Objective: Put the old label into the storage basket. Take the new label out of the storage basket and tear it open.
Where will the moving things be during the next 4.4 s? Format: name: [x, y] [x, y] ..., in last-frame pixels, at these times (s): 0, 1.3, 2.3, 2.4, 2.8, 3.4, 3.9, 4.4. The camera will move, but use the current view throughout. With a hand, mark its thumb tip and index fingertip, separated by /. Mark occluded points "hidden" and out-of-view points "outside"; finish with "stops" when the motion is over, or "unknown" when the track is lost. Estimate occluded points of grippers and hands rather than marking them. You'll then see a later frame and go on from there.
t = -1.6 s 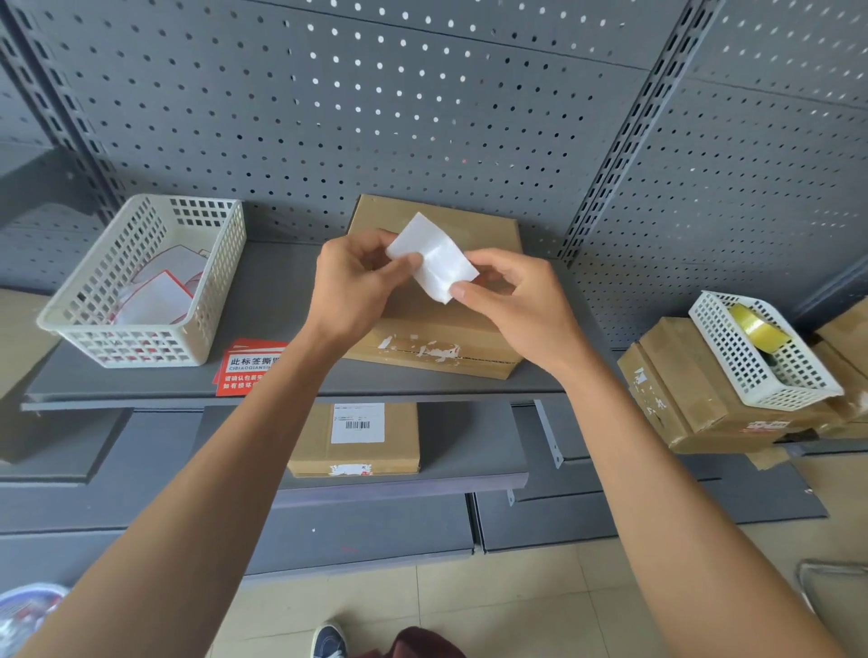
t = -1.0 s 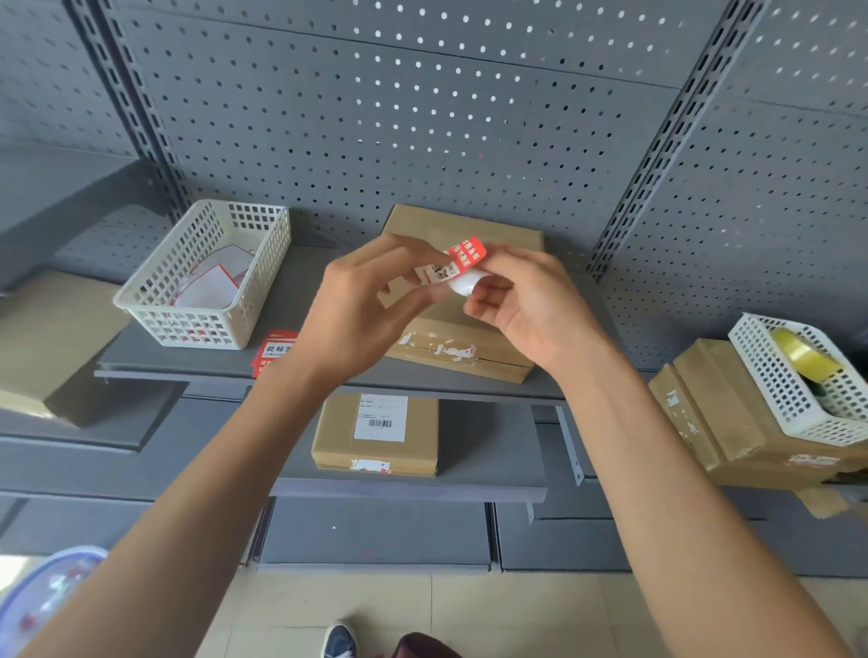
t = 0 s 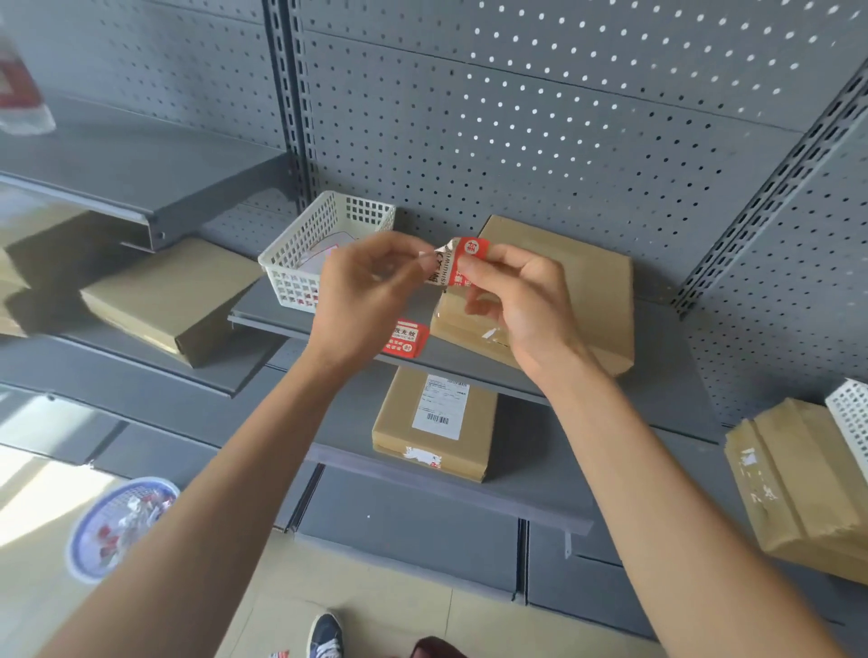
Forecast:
crumpled red and white label: [458, 262] [338, 255] [331, 257] stops
flat red and white label: [403, 339] [375, 328] [383, 290] [394, 275] [427, 240] [488, 179] [490, 166] [477, 172]
left hand: [431, 260]/[434, 261] [313, 244]/[321, 244] [365, 251]/[367, 284] [373, 238]/[379, 280] [416, 235]/[425, 252] [449, 189]/[459, 200] [451, 178]/[462, 188] [441, 180]/[450, 191]
right hand: [461, 264]/[458, 258] [367, 338]/[379, 327] [404, 284]/[401, 288] [416, 266]/[413, 273] [446, 254]/[446, 252] [526, 244]/[531, 234] [534, 218]/[527, 218] [517, 214]/[508, 218]

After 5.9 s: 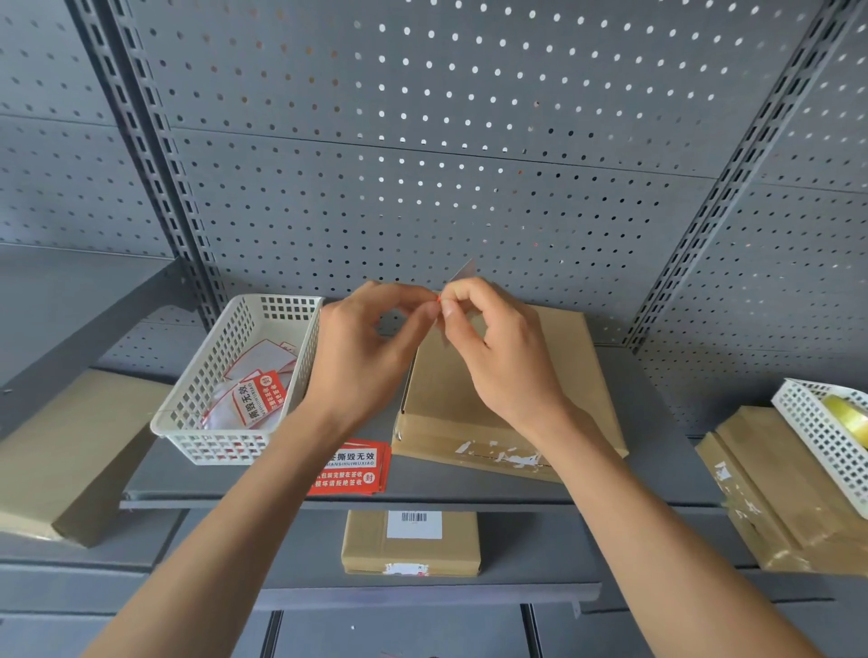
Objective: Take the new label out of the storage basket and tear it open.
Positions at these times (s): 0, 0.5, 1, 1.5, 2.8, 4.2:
flat red and white label: [454, 292] [447, 295] [448, 285] [459, 264] [313, 269] [280, 355]
translucent label backing paper: hidden hidden [421, 285] [395, 262] [161, 296] hidden
left hand: [427, 303]/[436, 301] [426, 304]/[434, 307] [391, 288]/[407, 297] [350, 281]/[367, 287] [119, 316]/[137, 317] [258, 355]/[260, 373]
right hand: [450, 302]/[446, 310] [456, 313]/[454, 317] [477, 306]/[475, 311] [504, 288]/[498, 290] [347, 290]/[342, 296] [295, 317]/[297, 343]

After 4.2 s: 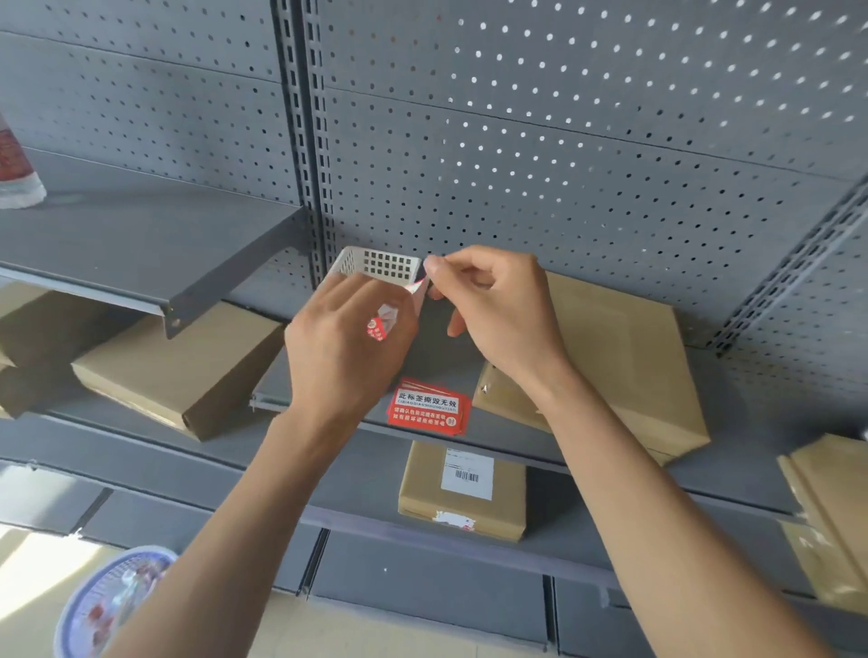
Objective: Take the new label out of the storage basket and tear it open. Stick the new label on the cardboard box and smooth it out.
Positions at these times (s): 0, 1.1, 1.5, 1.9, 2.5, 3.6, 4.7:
flat red and white label: [419, 290] [586, 350] [601, 378] [601, 409] [603, 429] [643, 364] [626, 358]
large flat cardboard box: [597, 364] [597, 364] [597, 364] [597, 364] [597, 364] [615, 338] [602, 332]
left hand: [403, 287]/[399, 303] [553, 344]/[545, 344] [566, 365]/[569, 380] [568, 391]/[568, 396] [573, 412]/[569, 410] [611, 345]/[620, 363] [602, 339]/[588, 364]
right hand: [438, 259]/[432, 282] [633, 364]/[630, 365] [645, 392]/[646, 395] [638, 421]/[642, 424] [637, 445]/[641, 448] [676, 376]/[676, 383] [667, 369]/[663, 374]

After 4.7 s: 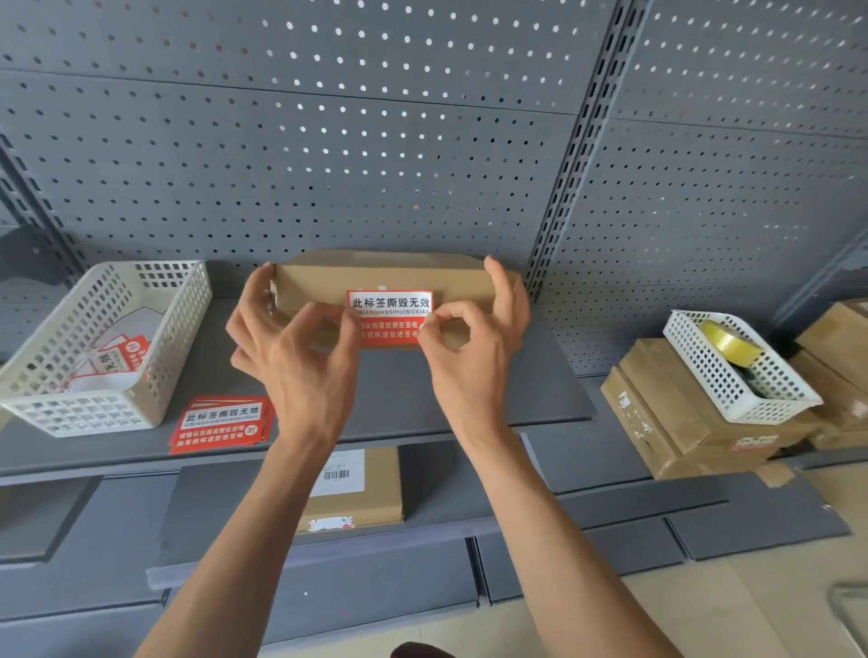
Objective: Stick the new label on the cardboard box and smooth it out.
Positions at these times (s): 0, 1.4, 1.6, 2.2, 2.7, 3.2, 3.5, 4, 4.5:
flat red and white label: [389, 317] [398, 310] [398, 310] [390, 290] [393, 281] stops
large flat cardboard box: [388, 296] [400, 291] [400, 291] [396, 278] [397, 273] stops
left hand: [357, 303]/[353, 332] [372, 277]/[346, 288] [360, 277]/[345, 289] [371, 260]/[342, 267] [345, 263]/[323, 257] [375, 260]/[345, 253] [362, 262]/[349, 252] [381, 264]/[361, 239] [357, 280]/[352, 243]
right hand: [431, 318]/[431, 324] [413, 272]/[447, 258] [435, 273]/[447, 260] [409, 259]/[446, 242] [449, 257]/[454, 229] [410, 258]/[453, 223] [431, 258]/[454, 224] [404, 258]/[448, 220] [414, 279]/[446, 227]

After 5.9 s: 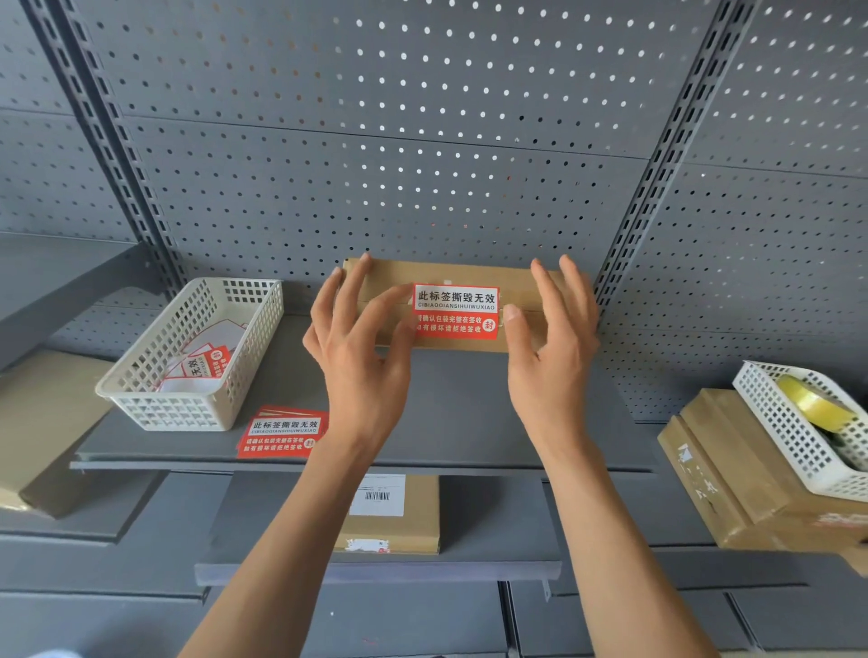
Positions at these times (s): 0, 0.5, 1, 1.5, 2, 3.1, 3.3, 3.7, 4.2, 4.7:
flat red and white label: [454, 312] [449, 323] [443, 327] [450, 331] [448, 325] [457, 301] [462, 296] [448, 307] [448, 310] [443, 318]
large flat cardboard box: [457, 305] [453, 314] [449, 319] [453, 322] [451, 315] [460, 296] [465, 293] [453, 300] [450, 302] [447, 309]
left hand: [407, 316]/[409, 291] [430, 291]/[419, 290] [394, 301]/[400, 297] [425, 296]/[403, 294] [396, 299]/[400, 292] [432, 321]/[407, 283] [419, 315]/[402, 280] [421, 285]/[406, 272] [413, 284]/[412, 278] [408, 280]/[395, 272]
right hand: [515, 306]/[534, 268] [474, 293]/[499, 275] [498, 293]/[513, 277] [464, 295]/[508, 280] [501, 292]/[521, 266] [470, 315]/[522, 244] [506, 316]/[529, 247] [467, 279]/[507, 248] [487, 283]/[494, 261] [462, 281]/[497, 261]

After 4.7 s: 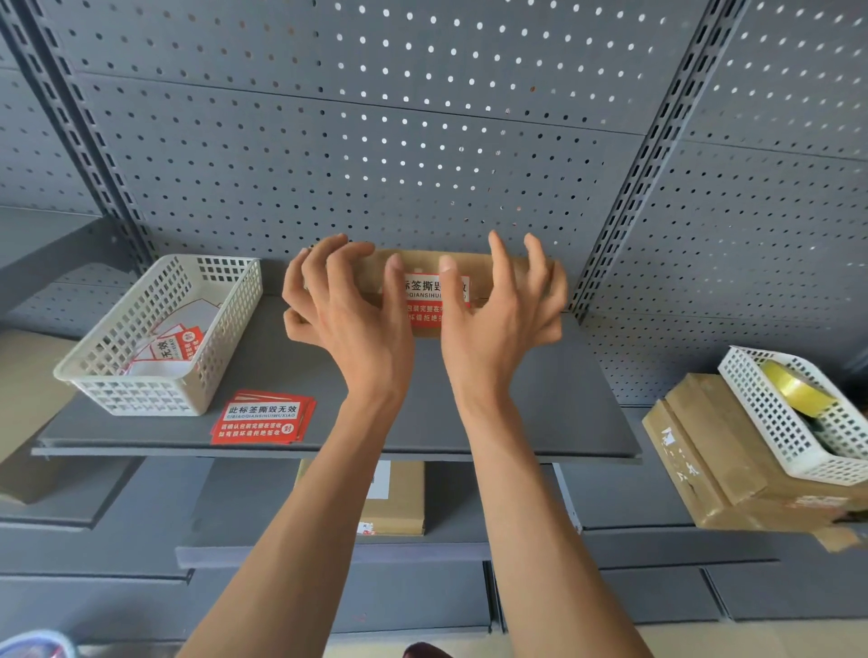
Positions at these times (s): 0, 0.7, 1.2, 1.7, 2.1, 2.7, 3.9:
flat red and white label: [426, 300] [430, 292] [428, 295] [430, 298] [434, 299] [433, 325] [416, 422]
large flat cardboard box: [430, 290] [433, 285] [434, 287] [434, 290] [436, 293] [437, 311] [421, 354]
left hand: [389, 259]/[375, 250] [377, 271]/[377, 253] [391, 309]/[381, 286] [412, 308]/[391, 270] [379, 310]/[385, 276] [381, 309]/[381, 282] [382, 432]/[372, 402]
right hand: [447, 260]/[484, 240] [478, 266]/[486, 241] [468, 311]/[483, 266] [452, 304]/[485, 260] [505, 309]/[502, 272] [488, 305]/[488, 277] [488, 436]/[474, 392]

